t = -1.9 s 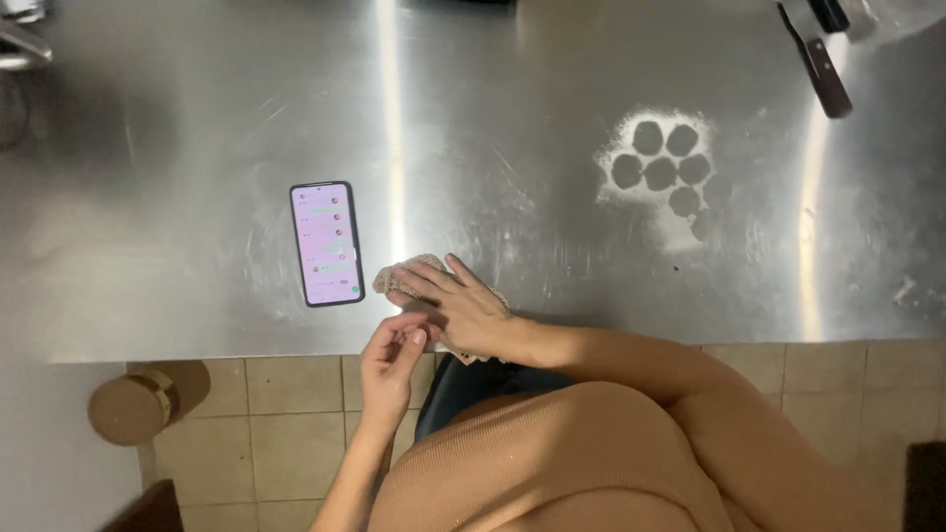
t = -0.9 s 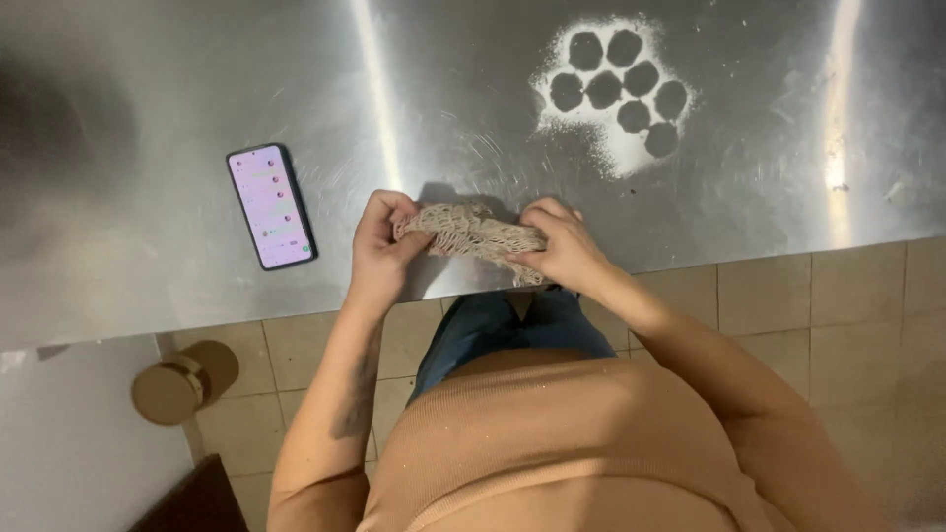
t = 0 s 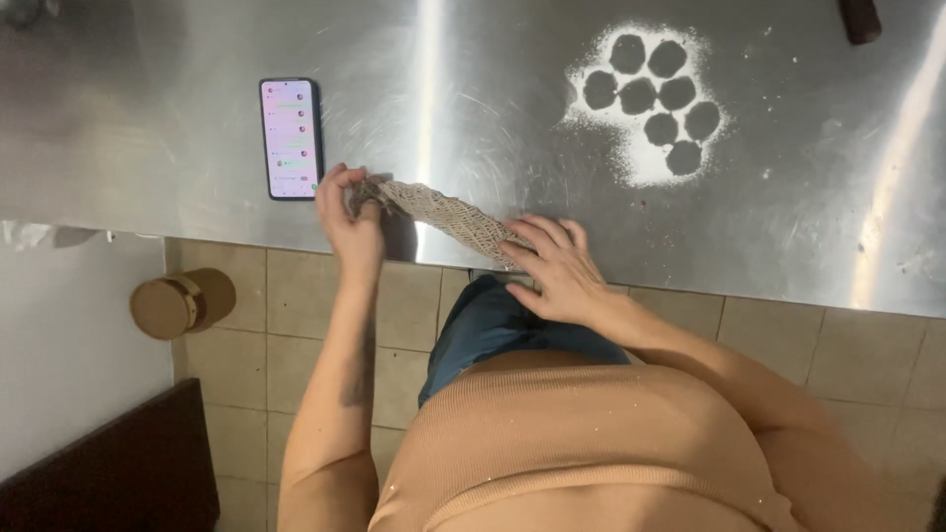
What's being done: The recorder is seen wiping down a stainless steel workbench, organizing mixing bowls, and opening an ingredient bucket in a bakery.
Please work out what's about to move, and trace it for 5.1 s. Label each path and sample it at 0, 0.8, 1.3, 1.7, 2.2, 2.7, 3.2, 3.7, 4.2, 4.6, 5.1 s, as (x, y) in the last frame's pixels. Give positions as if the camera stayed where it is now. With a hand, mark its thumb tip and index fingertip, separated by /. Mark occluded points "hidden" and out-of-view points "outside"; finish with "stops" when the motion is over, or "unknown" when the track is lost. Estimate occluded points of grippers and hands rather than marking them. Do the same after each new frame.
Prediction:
beige mesh cleaning cloth: (440, 216) (582, 183) (727, 168) (833, 203) (657, 255) (501, 248) (687, 229) (763, 233) (524, 261) (609, 154) (806, 168)
left hand: (377, 205)/(366, 177) (607, 116)/(541, 64) (784, 137)/(768, 39) (887, 199)/(886, 105) (655, 258)/(617, 190) (484, 252)/(435, 215) (691, 212)/(671, 147) (746, 226)/(731, 164) (502, 262)/(453, 234) (587, 133)/(541, 87) (838, 132)/(855, 62)
right hand: (506, 284)/(494, 247) (521, 253)/(543, 195) (634, 215)/(685, 165) (738, 253)/(786, 204) (643, 338)/(627, 283) (506, 343)/(484, 273) (626, 317)/(653, 249) (697, 329)/(718, 258) (543, 354)/(514, 294) (579, 253)/(587, 179) (690, 219)/(754, 170)

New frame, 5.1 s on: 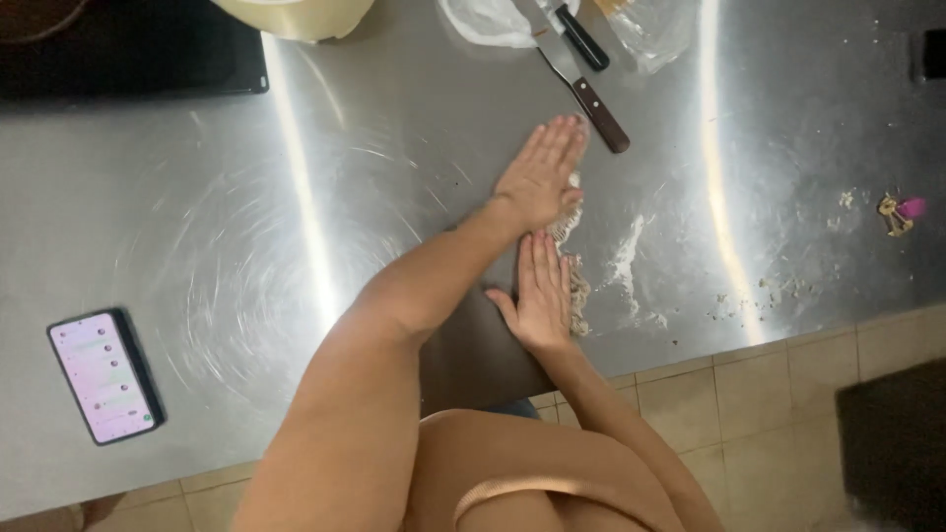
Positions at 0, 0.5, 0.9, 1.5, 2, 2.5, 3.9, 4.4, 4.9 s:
beige mesh cleaning cloth: (566, 229) (501, 286) (449, 276) (449, 275) (450, 276) (450, 274) (660, 272) (738, 287) (798, 269)
left hand: (584, 192)/(579, 134) (486, 260)/(490, 213) (450, 205)/(437, 171) (442, 201)/(441, 169) (441, 200)/(445, 174) (436, 199)/(444, 173) (671, 253)/(663, 194) (736, 259)/(732, 204) (782, 255)/(765, 201)
right hand: (486, 293)/(525, 239) (454, 373)/(461, 309) (422, 359)/(421, 300) (422, 358)/(420, 300) (422, 358)/(420, 301) (422, 356)/(420, 299) (597, 355)/(634, 300) (696, 371)/(726, 314) (766, 355)/(789, 299)

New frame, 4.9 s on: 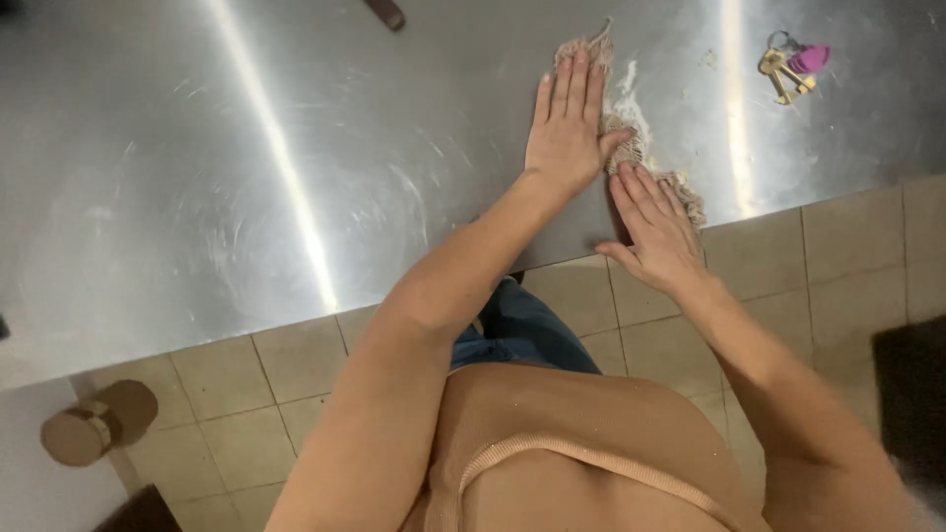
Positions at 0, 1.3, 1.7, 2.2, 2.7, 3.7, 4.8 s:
beige mesh cleaning cloth: (627, 145) (622, 140) (559, 181) (549, 152) (565, 134) (571, 139) (723, 168)
left hand: (622, 134)/(588, 71) (620, 126)/(602, 62) (546, 185)/(529, 129) (530, 157)/(507, 105) (547, 139)/(527, 84) (550, 144)/(531, 88) (738, 177)/(721, 107)
right hand: (594, 248)/(611, 180) (569, 225)/(602, 163) (538, 285)/(540, 214) (542, 223)/(529, 184) (549, 216)/(543, 163) (556, 213)/(548, 168) (747, 229)/(745, 193)

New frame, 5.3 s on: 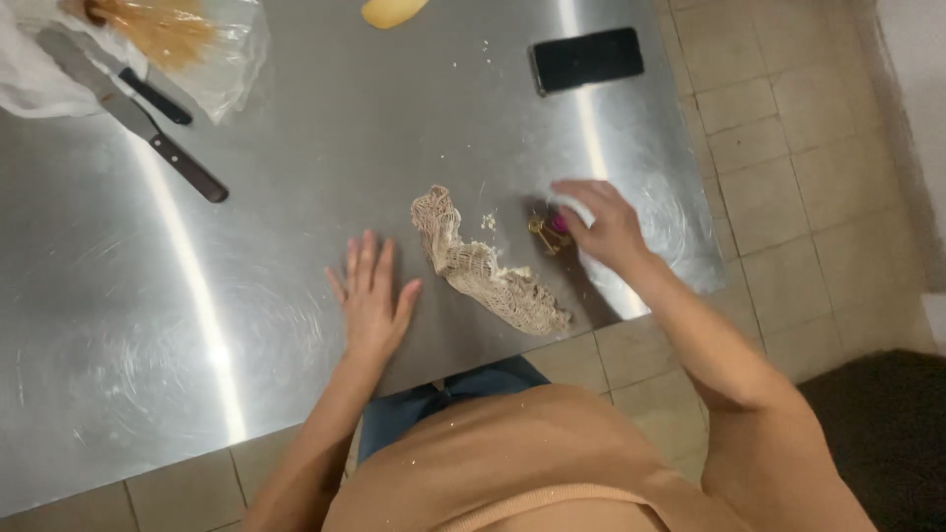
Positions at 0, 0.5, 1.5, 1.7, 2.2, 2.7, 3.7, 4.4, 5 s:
beige mesh cleaning cloth: (480, 272) (480, 272) (480, 272) (480, 272) (480, 272) (480, 272) (429, 239) (418, 259) (420, 257)
black smartphone with dark screen: (587, 61) (594, 70) outside outside (342, 11) stops
bunch of keys with magenta tag: (551, 228) (551, 228) (551, 228) (551, 228) (524, 196) (522, 183) (286, 33) stops
cream plastic spatula: (392, 10) (392, 10) outside outside outside stops
left hand: (420, 284)/(391, 243) (306, 338)/(263, 317) (306, 326)/(269, 306) (306, 327)/(268, 305) (302, 325)/(262, 303) (300, 320)/(261, 302) (287, 327)/(264, 309) (407, 245)/(359, 198) (409, 252)/(355, 202)
right hand: (561, 213)/(551, 190) (620, 103)/(606, 41) (460, 9)/outside (461, 2)/outside (524, 211)/(535, 182) (519, 173)/(521, 160) (430, 283)/(419, 273) (382, 339)/(387, 283) (383, 356)/(386, 287)

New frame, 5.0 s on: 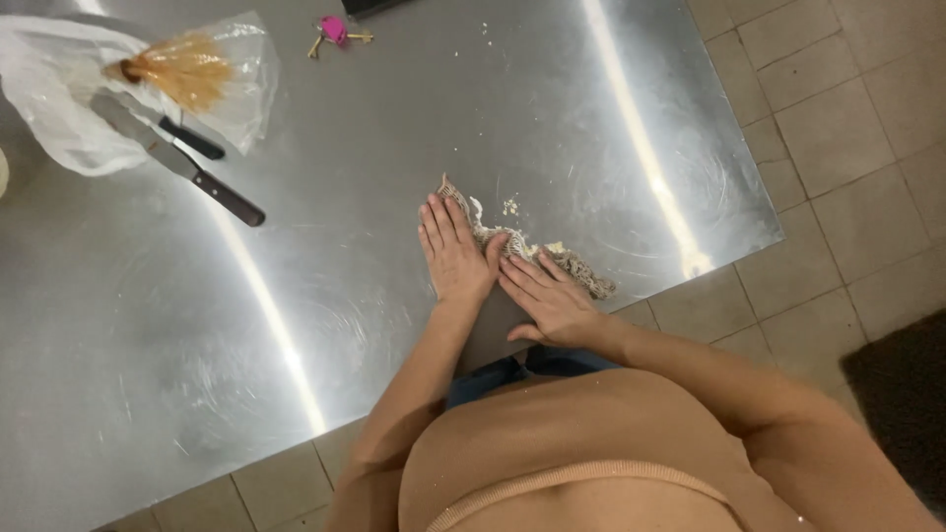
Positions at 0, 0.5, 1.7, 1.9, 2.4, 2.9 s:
beige mesh cleaning cloth: (514, 245) (521, 245) (580, 57) (585, 50) (621, 63) (621, 184)
left hand: (510, 239)/(449, 202) (511, 231)/(441, 210) (560, 41)/(497, 16) (560, 18)/outside (625, 24)/outside (628, 165)/(646, 130)
right hand: (507, 344)/(496, 276) (530, 341)/(507, 271) (545, 148)/(560, 78) (549, 137)/(563, 70) (550, 141)/(568, 83) (544, 268)/(553, 198)

